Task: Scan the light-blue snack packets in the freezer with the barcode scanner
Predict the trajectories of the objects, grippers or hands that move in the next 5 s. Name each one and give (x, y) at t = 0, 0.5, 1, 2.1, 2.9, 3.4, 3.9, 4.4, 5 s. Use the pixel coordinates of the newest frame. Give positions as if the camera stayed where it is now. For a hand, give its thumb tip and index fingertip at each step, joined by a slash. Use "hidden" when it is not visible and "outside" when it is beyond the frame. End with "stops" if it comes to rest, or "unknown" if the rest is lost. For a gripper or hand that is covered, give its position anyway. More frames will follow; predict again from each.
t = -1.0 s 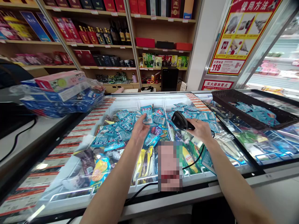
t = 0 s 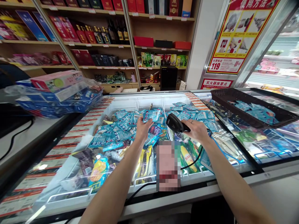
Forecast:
black barcode scanner: (176, 123) (175, 124) (173, 126) (185, 118) (188, 115) (186, 117) (180, 122) (179, 123) (185, 118)
light-blue snack packet: hidden hidden hidden hidden (165, 112) (164, 113) (162, 118) (162, 118) (157, 115)
left hand: (153, 120)/(148, 118) (153, 120)/(148, 118) (153, 120)/(148, 118) (160, 126)/(161, 120) (170, 114)/(165, 117) (159, 115)/(157, 114) (155, 120)/(154, 119) (156, 120)/(155, 119) (149, 120)/(145, 112)
right hand: (183, 130)/(182, 122) (183, 130)/(182, 123) (181, 132)/(179, 125) (191, 125)/(191, 117) (193, 123)/(194, 117) (191, 124)/(191, 118) (186, 130)/(185, 122) (186, 132)/(185, 122) (190, 125)/(191, 118)

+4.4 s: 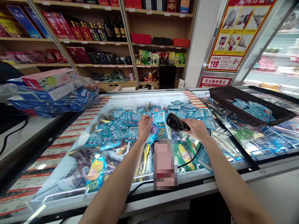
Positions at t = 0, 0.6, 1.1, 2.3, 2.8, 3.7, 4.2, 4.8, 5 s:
black barcode scanner: (176, 122) (182, 117) (181, 117) (180, 118) (176, 123) (173, 120) (172, 120) (178, 117) (180, 116)
light-blue snack packet: (158, 117) (153, 113) (153, 113) hidden hidden hidden hidden hidden hidden
light-blue snack packet: hidden hidden hidden (158, 118) (159, 116) (159, 117) (158, 117) (148, 114) (148, 114)
left hand: (153, 119)/(151, 118) (146, 119)/(142, 110) (152, 121)/(154, 118) (160, 119)/(153, 114) (156, 118)/(155, 118) (157, 118)/(156, 118) (157, 118)/(156, 119) (148, 117)/(141, 111) (148, 118)/(139, 109)
right hand: (183, 130)/(182, 121) (187, 123)/(188, 116) (188, 123)/(187, 116) (186, 126)/(185, 118) (183, 130)/(182, 122) (179, 127)/(179, 120) (179, 127)/(178, 120) (184, 123)/(184, 117) (185, 123)/(185, 116)

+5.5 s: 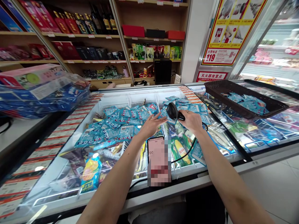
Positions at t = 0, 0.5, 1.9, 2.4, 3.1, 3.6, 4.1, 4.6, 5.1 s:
black barcode scanner: (174, 112) (173, 113) (169, 116) (167, 117) (169, 116) stops
light-blue snack packet: (164, 114) (163, 122) (148, 111) (151, 112) (138, 108) (131, 112) hidden hidden hidden
light-blue snack packet: hidden hidden hidden hidden hidden hidden (161, 116) (160, 115) (153, 114)
left hand: (159, 125)/(168, 120) (164, 127)/(167, 118) (148, 113)/(142, 111) (147, 112)/(145, 112) (141, 111)/(137, 110) (135, 114)/(127, 104) (146, 117)/(147, 113) (160, 120)/(160, 117) (156, 119)/(150, 111)
right hand: (179, 118)/(180, 112) (179, 119)/(179, 113) (176, 122)/(175, 115) (175, 124)/(174, 117) (176, 123)/(175, 116) (176, 123)/(176, 115) (178, 120)/(178, 114) stops

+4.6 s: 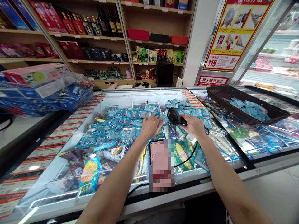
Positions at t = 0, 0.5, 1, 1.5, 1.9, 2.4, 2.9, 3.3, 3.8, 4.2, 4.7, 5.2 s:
black barcode scanner: (175, 116) (174, 118) (171, 123) (170, 123) (170, 123) (170, 122) (177, 115) (177, 113) (178, 106) (188, 105) (194, 102) (195, 101)
light-blue snack packet: (164, 118) (156, 116) (154, 115) (154, 117) (154, 117) (155, 116) (151, 110) (150, 108) stops
light-blue snack packet: hidden hidden hidden hidden hidden hidden hidden hidden hidden (174, 105) (174, 105) (179, 97)
left hand: (163, 123)/(163, 120) (159, 122)/(154, 114) (150, 118)/(150, 111) (151, 118)/(151, 114) (152, 118)/(151, 114) (151, 117)/(149, 112) (154, 120)/(155, 114) (149, 120)/(153, 116) (146, 118)/(148, 119) (154, 117)/(154, 114) (168, 108)/(166, 103) (181, 104)/(179, 99)
right hand: (181, 123)/(181, 117) (181, 124)/(180, 118) (178, 129)/(177, 121) (177, 129)/(176, 121) (177, 129)/(176, 121) (178, 128)/(177, 120) (183, 122)/(183, 115) (183, 121)/(183, 114) (182, 114)/(184, 108) (190, 113)/(194, 108) (193, 109)/(198, 106) (194, 107)/(198, 106)

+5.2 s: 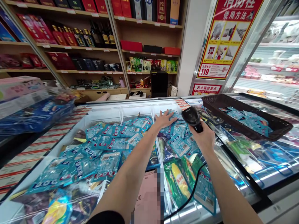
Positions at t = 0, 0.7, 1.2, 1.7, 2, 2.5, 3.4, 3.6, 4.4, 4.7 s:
black barcode scanner: (192, 118) (180, 125) (174, 130) (175, 129) (173, 131) (162, 145) (162, 143) (169, 136) stops
light-blue snack packet: (172, 117) (167, 146) (161, 145) (153, 154) (129, 154) (123, 157) (120, 160) (110, 158) hidden hidden
left hand: (177, 119)/(174, 113) (164, 132)/(167, 125) (166, 141)/(163, 126) (149, 137)/(148, 131) (133, 140)/(132, 135) (132, 140)/(130, 136) (132, 140)/(129, 134) (125, 139)/(120, 130) (143, 142)/(145, 140) (157, 138)/(151, 138)
right hand: (191, 126)/(196, 123) (182, 134)/(186, 127) (179, 139)/(181, 132) (180, 139)/(181, 131) (179, 141)/(179, 132) (170, 153)/(168, 142) (171, 151)/(170, 141) (176, 146)/(176, 136) (178, 144)/(179, 134) (177, 144)/(178, 134)

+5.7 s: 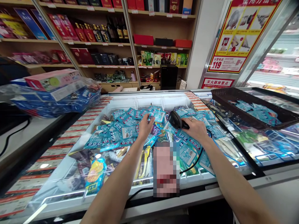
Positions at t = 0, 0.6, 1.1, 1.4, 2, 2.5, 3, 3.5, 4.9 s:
light-blue snack packet: (157, 116) (157, 116) (156, 116) (156, 116) (148, 117) (148, 117) (148, 117) hidden hidden
light-blue snack packet: hidden hidden hidden hidden (171, 128) (171, 128) (173, 127) (165, 122) (156, 117)
left hand: (154, 118)/(152, 119) (153, 119)/(150, 122) (153, 119)/(150, 122) (153, 119)/(151, 122) (146, 119)/(139, 109) (156, 122)/(156, 124) (169, 129)/(173, 124) (164, 125)/(166, 118) (153, 118)/(149, 117)

